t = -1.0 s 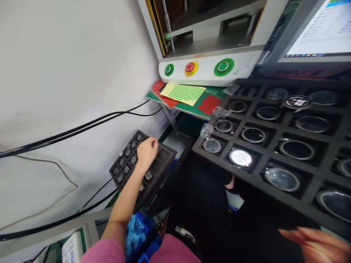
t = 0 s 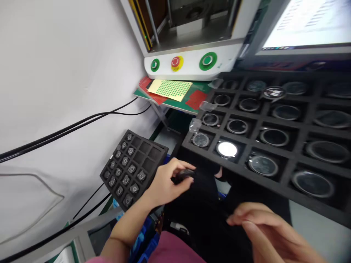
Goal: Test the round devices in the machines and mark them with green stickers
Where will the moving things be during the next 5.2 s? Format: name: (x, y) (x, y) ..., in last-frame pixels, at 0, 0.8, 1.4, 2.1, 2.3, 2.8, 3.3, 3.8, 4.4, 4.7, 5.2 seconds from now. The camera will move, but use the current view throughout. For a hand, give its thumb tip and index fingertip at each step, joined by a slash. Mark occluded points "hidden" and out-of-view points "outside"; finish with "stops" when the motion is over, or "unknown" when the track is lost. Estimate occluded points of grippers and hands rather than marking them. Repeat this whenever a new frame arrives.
round black smartwatch: (185, 175) (279, 253) (293, 260) outside outside (297, 238) (312, 253) outside outside outside hidden
left hand: (190, 178)/(187, 174) outside/(298, 225) outside/(326, 244) outside/(339, 255) outside/(345, 255) (315, 257)/(334, 258) outside outside outside outside unknown

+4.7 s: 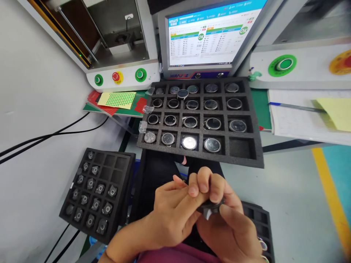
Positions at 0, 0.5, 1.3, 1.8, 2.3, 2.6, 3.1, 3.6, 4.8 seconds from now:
round black smartwatch: (211, 207) (225, 232) outside (225, 206) (165, 135) (169, 118) (221, 106) (254, 109) (215, 92)
left hand: (202, 210)/(214, 193) (225, 242)/(239, 252) unknown
right hand: (223, 204)/(219, 205) outside/(251, 211) unknown

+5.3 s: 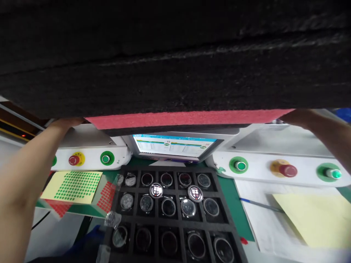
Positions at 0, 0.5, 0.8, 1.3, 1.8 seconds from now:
round black smartwatch: (156, 191) (156, 191) (156, 191) (155, 192) (161, 217)
round black smartwatch: hidden (101, 202) (153, 227) stops
round black smartwatch: hidden (293, 189) (194, 228) stops

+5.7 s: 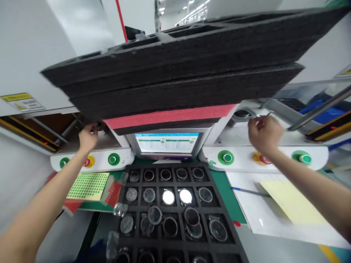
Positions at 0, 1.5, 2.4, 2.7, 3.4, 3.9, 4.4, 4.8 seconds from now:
round black smartwatch: (155, 215) outside outside outside outside outside outside outside
clear protective film: (112, 243) (112, 243) (112, 243) (112, 243) (112, 243) (112, 243) (112, 243) (116, 251)
left hand: (98, 132)/(101, 129) outside outside outside outside outside outside outside
right hand: (235, 126)/(237, 127) outside outside outside outside outside (129, 257)/(127, 249) (120, 251)/(116, 251)

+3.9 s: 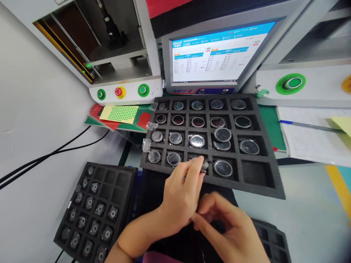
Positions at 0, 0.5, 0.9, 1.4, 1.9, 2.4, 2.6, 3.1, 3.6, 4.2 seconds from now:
round black smartwatch: (202, 166) (136, 166) (138, 169) (166, 175) (177, 181) (257, 192) (252, 166) (254, 169) stops
round black smartwatch: (222, 134) (222, 134) (222, 134) (222, 134) (222, 134) (222, 134) (222, 134) (220, 132) (231, 140) (215, 185)
clear protective film: (146, 145) (146, 145) (147, 141) (166, 182) (177, 182) hidden hidden hidden hidden hidden
small red sticker: hidden (116, 200) (117, 205) (139, 210) (151, 223) (192, 201) (206, 194) (235, 179) (190, 149) (176, 209)
left hand: (200, 174)/(206, 159) (134, 164)/(137, 162) (135, 168)/(140, 168) (150, 170)/(170, 167) (172, 181)/(183, 172) (255, 195)/(255, 181) (263, 173)/(258, 178) (250, 157)/(246, 148) (242, 136)/(243, 132) (222, 189)/(223, 178)
right hand: (191, 210)/(200, 220) (157, 146)/(155, 143) (150, 141)/(147, 140) (169, 180)/(179, 180) (181, 182)/(188, 173) (279, 195)/(277, 181) (319, 193)/(321, 188) (292, 181)/(287, 176) (315, 190)/(311, 183) (236, 193)/(235, 192)

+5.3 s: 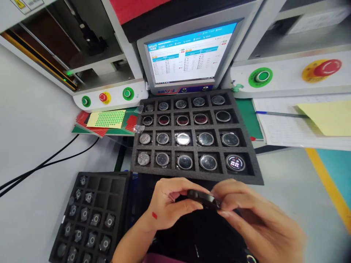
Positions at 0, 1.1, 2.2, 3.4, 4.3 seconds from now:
round black smartwatch: (203, 199) (185, 153) (194, 168) (194, 178) (191, 179)
clear protective film: hidden hidden hidden (214, 189) (195, 182)
small red sticker: (155, 216) (168, 194) (173, 197) (166, 212) (170, 225)
small red sticker: hidden hidden (174, 208) (167, 225) (174, 236)
left hand: (208, 206)/(212, 194) (187, 155)/(186, 148) (207, 163)/(205, 164) (205, 178)/(202, 179) (188, 179)/(197, 169)

